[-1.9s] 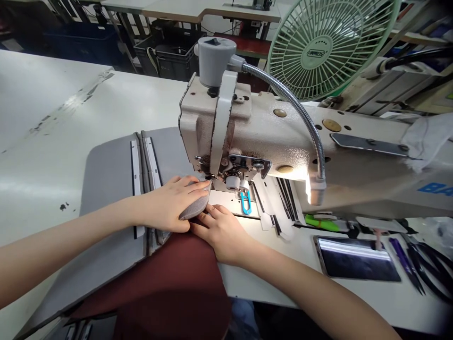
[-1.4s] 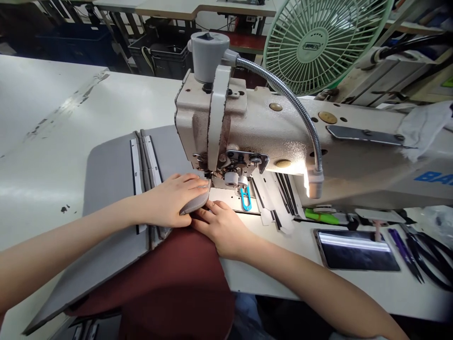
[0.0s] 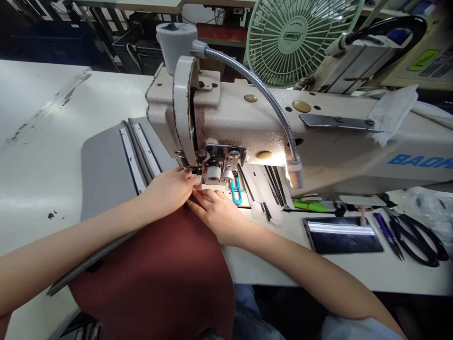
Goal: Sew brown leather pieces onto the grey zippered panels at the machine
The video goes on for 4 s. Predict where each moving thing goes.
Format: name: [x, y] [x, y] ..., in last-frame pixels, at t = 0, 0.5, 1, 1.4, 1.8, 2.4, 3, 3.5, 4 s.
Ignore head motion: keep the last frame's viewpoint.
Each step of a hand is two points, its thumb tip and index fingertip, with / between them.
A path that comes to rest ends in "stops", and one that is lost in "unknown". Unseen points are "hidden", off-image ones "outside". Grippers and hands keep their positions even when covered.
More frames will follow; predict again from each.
grey zippered panel: [138, 172] [133, 174] [132, 174] [124, 173] [122, 172] [132, 162] [126, 164] stops
brown leather piece with grey backing: [166, 272] [160, 276] [154, 281] [155, 285] [165, 266] [153, 245] [149, 253] stops
left hand: [191, 185]/[194, 188] [165, 196]/[188, 191] [181, 192]/[192, 191] [188, 188]/[190, 192] [192, 186]/[194, 189] [137, 224]/[161, 210] [177, 209]/[197, 188] [178, 207]/[196, 190] [180, 204]/[198, 187]
right hand: [207, 222]/[189, 200] [198, 211]/[189, 196] [195, 212]/[186, 198] [187, 222]/[181, 206] [183, 216]/[184, 209] [171, 276]/[159, 260] [170, 281]/[157, 259] [168, 280]/[157, 258] [169, 276]/[160, 256]

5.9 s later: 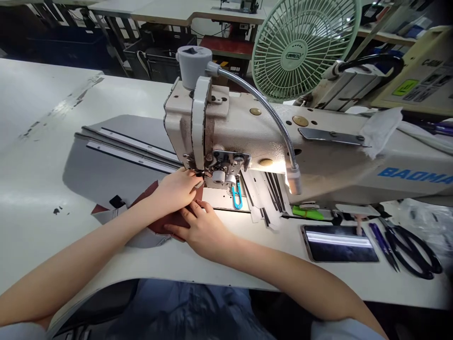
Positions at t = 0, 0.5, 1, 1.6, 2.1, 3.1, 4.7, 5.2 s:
grey zippered panel: [134, 154] [134, 154] [135, 147] [128, 137] [135, 130] hidden [122, 160] [102, 174]
brown leather piece with grey backing: [159, 225] [168, 225] [176, 208] [140, 201] [144, 185] hidden [55, 209] [30, 257]
left hand: [190, 185]/[194, 188] [197, 188]/[195, 194] [168, 199]/[182, 194] [181, 207]/[194, 201] [189, 191]/[196, 196] unknown
right hand: [182, 233]/[165, 226] [184, 224]/[170, 221] [174, 240]/[164, 222] [173, 242]/[173, 222] [176, 233]/[177, 209] [182, 217]/[181, 200] [185, 219]/[169, 210] [158, 213]/[162, 198]

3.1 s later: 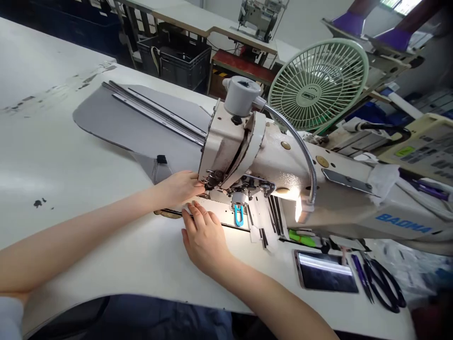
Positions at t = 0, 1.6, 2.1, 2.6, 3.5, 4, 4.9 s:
grey zippered panel: hidden [133, 162] [107, 173] [123, 198] [136, 189] stops
brown leather piece with grey backing: hidden [48, 208] [7, 263] outside [54, 318] [56, 314] [53, 320]
white strip with black piping: hidden hidden hidden hidden hidden [274, 227] [168, 297]
right hand: [183, 229]/[184, 211] [190, 233]/[175, 222] [159, 222]/[165, 206] [178, 226]/[174, 221] [225, 212]/[225, 208] [274, 228]/[270, 237] [206, 235]/[197, 225]

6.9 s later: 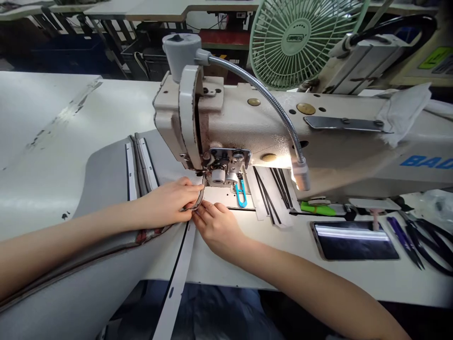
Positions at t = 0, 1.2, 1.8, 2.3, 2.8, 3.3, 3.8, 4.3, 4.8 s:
grey zippered panel: [138, 187] [138, 180] [136, 178] [132, 178] [127, 177] [126, 175] [132, 170] [131, 160] [131, 163]
brown leather piece with grey backing: [88, 288] [89, 284] [81, 271] [102, 289] [101, 304] [106, 289] [118, 273] [131, 252] [112, 235]
white strip with black piping: [180, 269] [192, 263] [189, 266] [186, 251] [192, 249] [190, 237] [191, 236] [192, 226] hidden
left hand: [191, 209]/[184, 210] [197, 191]/[192, 196] [181, 204]/[188, 205] [195, 200]/[197, 199] [191, 205]/[197, 196] [198, 201]/[199, 203] [191, 210]/[200, 192] [195, 197]/[201, 187] [194, 207]/[201, 192]
right hand: [196, 220]/[193, 213] [203, 210]/[195, 202] [181, 241]/[175, 221] [190, 231]/[193, 208] [198, 223]/[195, 214] [193, 226]/[196, 212] [193, 233]/[194, 223] [190, 236]/[196, 210] [198, 229]/[197, 226]

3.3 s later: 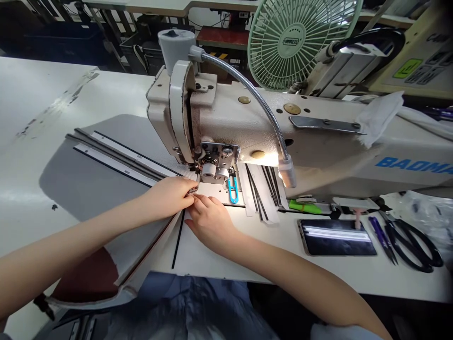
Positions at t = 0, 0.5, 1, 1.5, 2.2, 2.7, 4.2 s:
grey zippered panel: [119, 166] [126, 162] [125, 152] [124, 155] [124, 141] [125, 138] [115, 108]
brown leather piece with grey backing: [96, 276] [108, 261] [122, 241] [103, 224] [110, 205] [119, 202] [144, 159]
white strip with black piping: [181, 230] [183, 229] [184, 219] hidden hidden hidden hidden
left hand: [190, 195]/[191, 197] [183, 204]/[193, 186] [188, 191]/[194, 182] [186, 201]/[194, 187] [191, 183]/[193, 187] [175, 202]/[189, 195] [182, 183]/[192, 181]
right hand: [184, 220]/[189, 206] [185, 226]/[187, 216] [182, 229]/[189, 204] [189, 222]/[189, 220] [194, 205]/[192, 205] [194, 209]/[192, 211] [247, 244]/[232, 234]

